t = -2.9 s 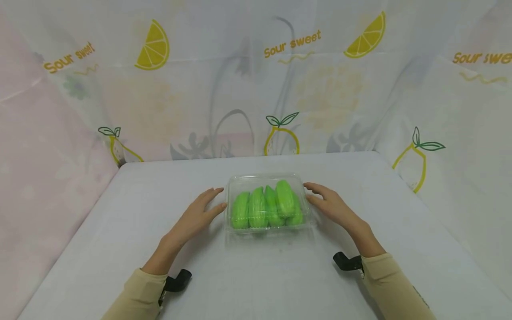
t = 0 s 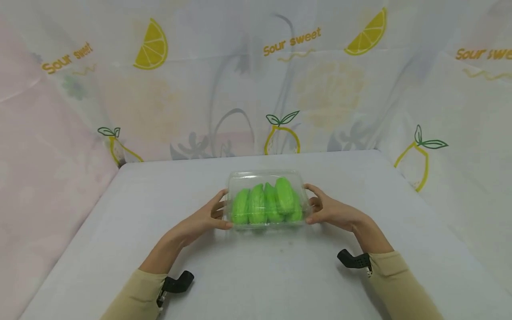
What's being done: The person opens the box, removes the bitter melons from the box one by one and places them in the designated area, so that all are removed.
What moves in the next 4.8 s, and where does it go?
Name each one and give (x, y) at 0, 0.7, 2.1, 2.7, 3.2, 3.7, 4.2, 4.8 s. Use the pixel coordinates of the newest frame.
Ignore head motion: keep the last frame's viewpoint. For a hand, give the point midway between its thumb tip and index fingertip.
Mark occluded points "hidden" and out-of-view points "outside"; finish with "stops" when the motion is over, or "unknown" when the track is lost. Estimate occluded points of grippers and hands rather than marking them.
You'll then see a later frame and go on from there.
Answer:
right hand: (301, 202) (299, 201) (302, 210) stops

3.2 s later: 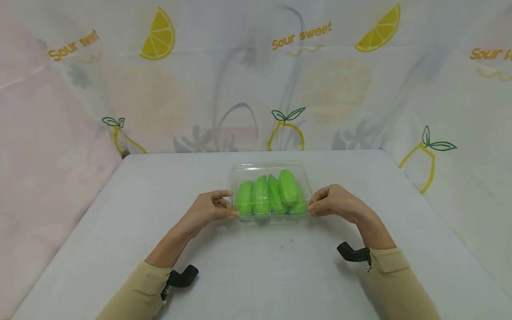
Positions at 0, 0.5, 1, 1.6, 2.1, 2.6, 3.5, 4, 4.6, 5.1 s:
left hand: (230, 204) (231, 206) (231, 208) (231, 210) (232, 212) (231, 211) (230, 211) (228, 212) (225, 203) (224, 194)
right hand: (307, 210) (307, 210) (306, 211) (306, 211) (307, 210) (307, 208) (306, 192) (308, 193) stops

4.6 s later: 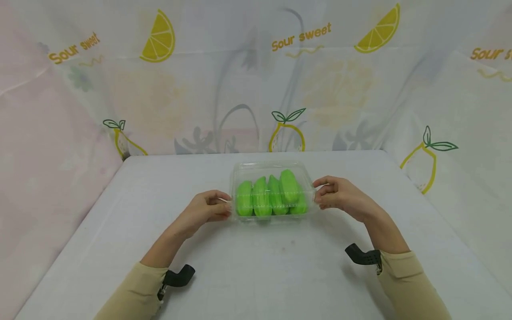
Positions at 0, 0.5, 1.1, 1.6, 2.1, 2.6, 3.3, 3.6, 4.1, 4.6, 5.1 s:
right hand: (311, 194) (311, 197) (312, 194) (315, 186) (316, 176) (315, 170) (312, 166) (309, 167) (308, 164) (305, 161) (303, 160)

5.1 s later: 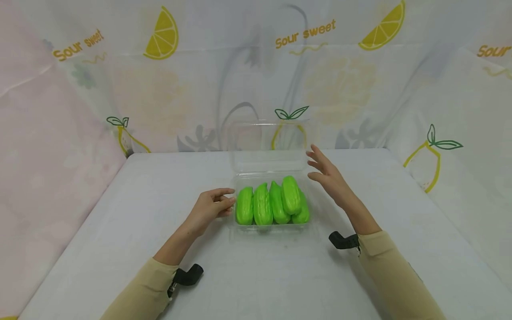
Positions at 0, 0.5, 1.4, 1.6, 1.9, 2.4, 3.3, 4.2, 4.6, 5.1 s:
right hand: (306, 158) (304, 159) (302, 166) (303, 167) (302, 171) (304, 172) (296, 178) (281, 198) (283, 197) (287, 195)

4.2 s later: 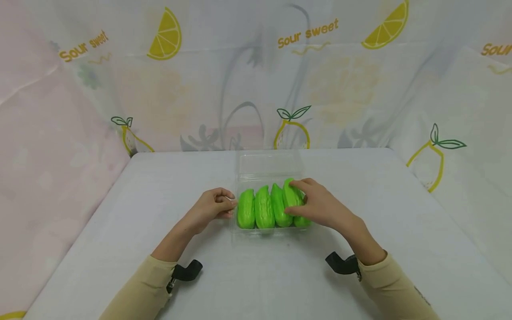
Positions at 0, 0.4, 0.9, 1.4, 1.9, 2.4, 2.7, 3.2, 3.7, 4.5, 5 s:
green bitter melon: (293, 196) (294, 196) (296, 194) (301, 178) (311, 167) (316, 167) (317, 171) (316, 177) stops
right hand: (283, 197) (285, 196) (290, 195) (295, 182) (305, 170) (312, 168) (314, 171) (312, 178) (312, 178) (316, 170) (306, 171)

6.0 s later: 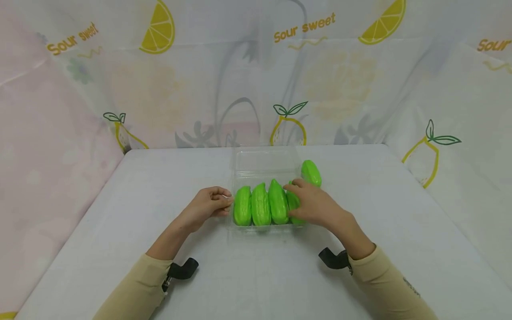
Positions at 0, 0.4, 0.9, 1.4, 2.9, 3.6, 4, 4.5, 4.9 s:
green bitter melon: (295, 203) (295, 202) (294, 201) (294, 201) (305, 185) (309, 174) (315, 163) (325, 161) (329, 166)
right hand: (281, 201) (283, 208) (285, 206) (289, 210) (303, 185) (307, 175) (314, 164) (325, 160) (328, 165)

